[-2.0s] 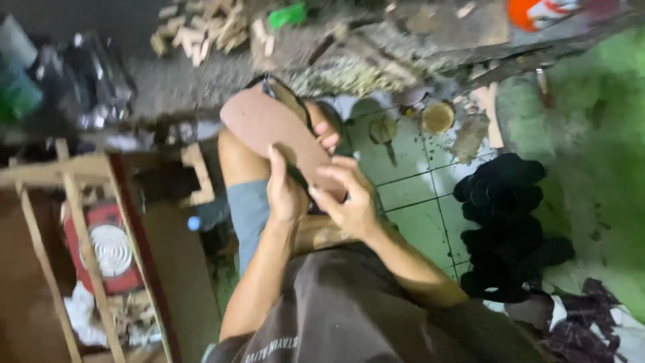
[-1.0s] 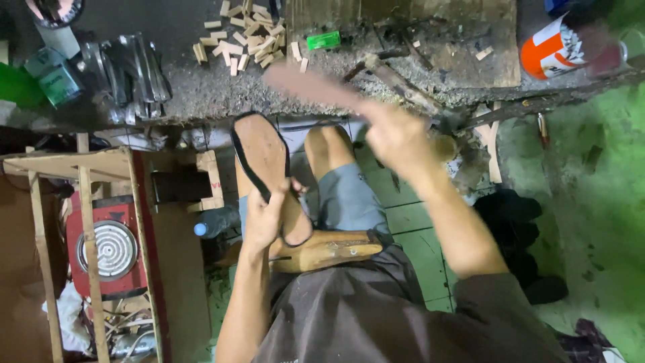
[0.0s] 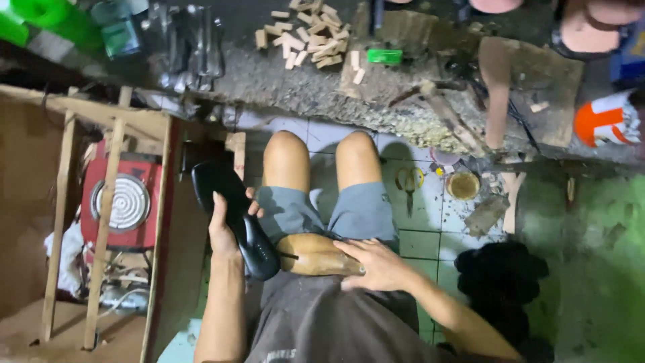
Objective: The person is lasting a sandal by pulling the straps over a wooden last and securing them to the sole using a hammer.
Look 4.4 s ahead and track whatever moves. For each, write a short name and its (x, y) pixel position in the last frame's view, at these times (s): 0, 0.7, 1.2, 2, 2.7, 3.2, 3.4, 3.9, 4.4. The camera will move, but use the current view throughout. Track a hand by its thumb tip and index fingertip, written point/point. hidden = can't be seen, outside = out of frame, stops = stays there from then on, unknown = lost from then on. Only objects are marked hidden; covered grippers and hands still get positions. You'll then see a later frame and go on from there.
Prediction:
black-edged sandal sole: (237, 220) (292, 212) (316, 197) (335, 224) (318, 244) (327, 229) (287, 226) (260, 174) (300, 201)
wooden shoe last: (321, 256) (307, 192) (326, 179) (330, 201) (321, 197) (327, 194) (301, 210) (297, 177) (309, 198)
left hand: (216, 192)/(242, 182) (233, 192)/(239, 175) (260, 199)/(253, 189) (330, 232)/(334, 174) (333, 221)/(311, 181) (339, 217)/(315, 161) (332, 248)/(361, 210) (287, 159)/(288, 143) (309, 196)/(302, 154)
right hand: (343, 286)/(334, 242) (334, 232)/(343, 201) (361, 189)/(373, 165) (342, 236)/(356, 182) (359, 211)/(355, 202) (415, 207)/(388, 200) (369, 211)/(346, 221) (330, 265)/(351, 206) (325, 249)/(359, 221)

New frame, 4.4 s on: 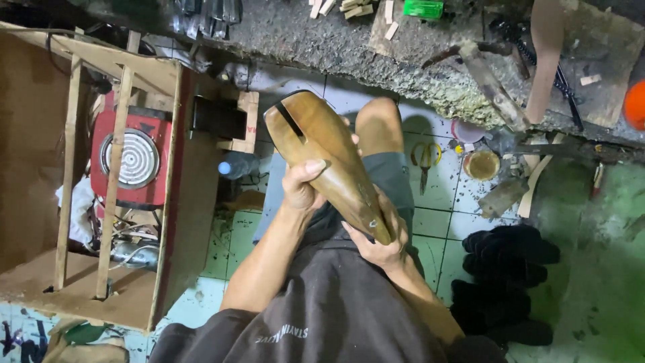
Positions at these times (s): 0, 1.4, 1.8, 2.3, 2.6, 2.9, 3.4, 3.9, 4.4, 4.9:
pinkish-brown insole template: (544, 63) (565, 66) (582, 67) (602, 68) stops
wooden shoe last: (328, 163) (368, 212) (372, 208) (379, 210) (384, 210) (378, 210) stops
black studded strap: (524, 50) (524, 50) (524, 50) (524, 50) (524, 50) (501, 38) (414, 86) (390, 109) (452, 98) hidden
thin plain black strap: hidden hidden hidden hidden hidden hidden (427, 84) (401, 90) (392, 126) (364, 144)
thin plain black strap: hidden hidden hidden hidden hidden hidden hidden (395, 64) (439, 98) (555, 82)
left hand: (328, 161)/(324, 115) (375, 182)/(354, 164) (382, 176)/(362, 163) (391, 175)/(371, 161) (395, 170)/(378, 150) (462, 113)/(457, 91) (438, 97)/(437, 103) (408, 107)/(402, 104) (400, 143)/(399, 141) (368, 147)/(367, 150)
right hand: (340, 218)/(379, 192) (555, 86)/(584, 73) (592, 68)/(633, 46) (546, 74)/(563, 58) (553, 73)/(560, 62) (505, 90)/(511, 73) (447, 107)/(437, 106) (412, 129)/(420, 122) (479, 102)/(475, 95) (526, 80)/(533, 80)

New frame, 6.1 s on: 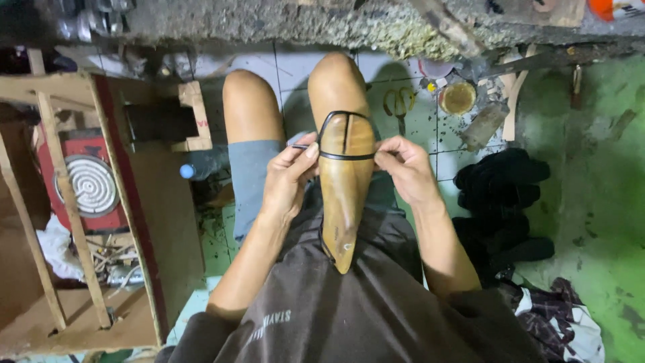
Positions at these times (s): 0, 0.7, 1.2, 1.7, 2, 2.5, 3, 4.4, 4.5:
black-edged sandal sole: (324, 207) (324, 205) (324, 206) (321, 205) (326, 175) (297, 179) (305, 191) (303, 143) (306, 144)
wooden shoe last: (345, 190) (352, 195) (353, 202) (344, 204) (325, 205) (297, 214) (301, 223) (289, 160) (291, 164)
metal lasting hammer pliers: (443, 22) (443, 22) (443, 22) (443, 22) (443, 22) hidden hidden (468, 66) (472, 140)
thin plain black strap: (346, 156) (354, 168) (359, 177) (346, 185) (331, 186) (302, 189) (302, 201) (283, 130) (285, 129)
left hand: (318, 146)/(315, 137) (315, 155)/(319, 150) (318, 156)/(326, 157) (310, 164)/(317, 161) (309, 185)/(302, 163) (292, 194)/(279, 165) (295, 211)/(273, 167) (302, 75)/(304, 70) (303, 76)/(305, 73)
right hand: (373, 153)/(374, 151) (388, 159)/(387, 154) (388, 170)/(383, 151) (377, 177)/(384, 168) (358, 174)/(365, 166) (319, 177)/(312, 166) (315, 175)/(311, 178) (392, 87)/(403, 70) (364, 136)/(375, 120)

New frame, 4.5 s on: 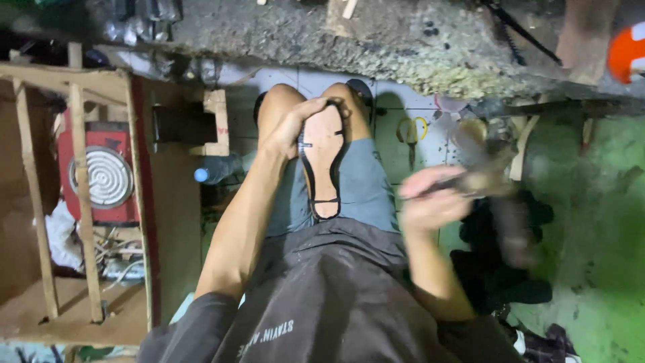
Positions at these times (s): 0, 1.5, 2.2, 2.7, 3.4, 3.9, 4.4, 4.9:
black-edged sandal sole: (324, 161) (314, 172) (274, 182) (282, 175) hidden hidden hidden hidden
wooden shoe last: (307, 179) (300, 188) (302, 186) (308, 180) (352, 217) (358, 209) stops
metal lasting hammer pliers: (489, 179) (444, 48) stops
black studded strap: (507, 40) (507, 40) (507, 40) (507, 40) (507, 40) (457, 63) (400, 90) (363, 153)
thin plain black strap: (305, 145) (295, 163) (289, 157) (297, 152) (358, 180) (366, 175) stops
left hand: (330, 98)/(331, 95) (303, 118)/(319, 111) (230, 151)/(294, 104) (243, 149)/(311, 111) (335, 170)/(368, 185) (350, 177)/(363, 187) (349, 146)/(344, 120) (330, 140)/(334, 143)
right hand: (384, 162)/(395, 148) (413, 53)/(422, 42) (325, 249)/(347, 202) (331, 241)/(352, 202) (407, 124)/(408, 126) (542, 12)/outside (430, 115)/(421, 118) (405, 168)/(396, 171)

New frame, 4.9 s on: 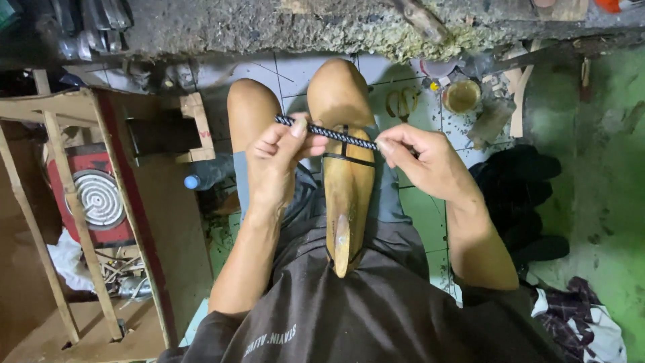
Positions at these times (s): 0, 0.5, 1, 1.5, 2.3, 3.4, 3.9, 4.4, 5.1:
black-edged sandal sole: hidden hidden (338, 219) (334, 224) (326, 214) (350, 192) (329, 173) (306, 151) (311, 150)
wooden shoe last: (348, 200) (348, 200) (362, 214) (356, 220) (346, 236) (329, 218) (309, 171) (290, 138) (295, 137)
black studded strap: (338, 135) (341, 157) (364, 178) (364, 186) (352, 227) (337, 200) (324, 142) (319, 131) (322, 129)
thin plain black strap: (349, 158) (349, 158) (364, 175) (358, 183) (345, 223) (334, 190) (332, 134) (326, 121) (329, 119)
left hand: (300, 127)/(307, 129) (314, 153)/(319, 165) (330, 167)/(332, 172) (330, 170)/(334, 179) (318, 197)/(322, 187) (315, 167)/(319, 159) (318, 164)/(312, 108) (314, 154)/(320, 127) (319, 154)/(316, 128)
right hand: (384, 144)/(376, 149) (373, 167)/(374, 173) (395, 180)/(402, 181) (394, 193)/(404, 187) (383, 222)/(395, 209) (381, 204)/(384, 214) (332, 158)/(338, 170) (323, 164)/(323, 157) (328, 160)/(329, 165)

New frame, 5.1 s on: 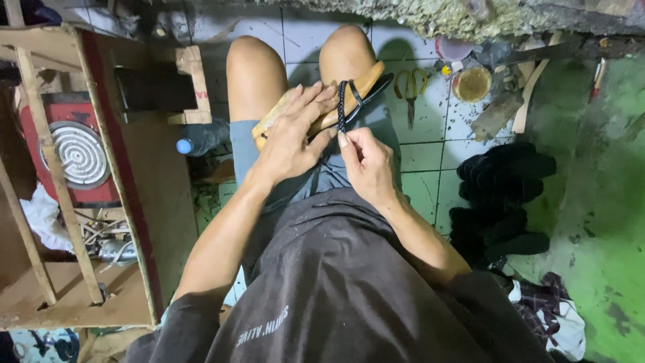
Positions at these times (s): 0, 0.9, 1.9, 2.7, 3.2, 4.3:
black-edged sandal sole: (328, 126) (324, 103) (339, 144) (316, 138) (317, 137) (269, 160)
wooden shoe last: (314, 109) (288, 125) (318, 170) (301, 157) (302, 160) (303, 153)
metal lasting hammer pliers: (476, 8) hidden (435, 131) (389, 103) (309, 132) outside
black studded strap: (342, 104) (319, 85) (359, 115) (298, 135) (295, 133) (246, 109)
thin plain black strap: (355, 93) (346, 75) hidden (328, 97) (328, 97) (243, 99)
left hand: (336, 131)/(336, 102) (331, 100)/(312, 76) (386, 120)/(374, 117) (299, 68)/(302, 73) (301, 66)/(304, 70) (201, 86)/(229, 77)
right hand: (344, 138)/(344, 144) outside (413, 152)/(406, 167) (380, 115)/(381, 142) (316, 143)/(330, 136) (381, 175)/(310, 173)

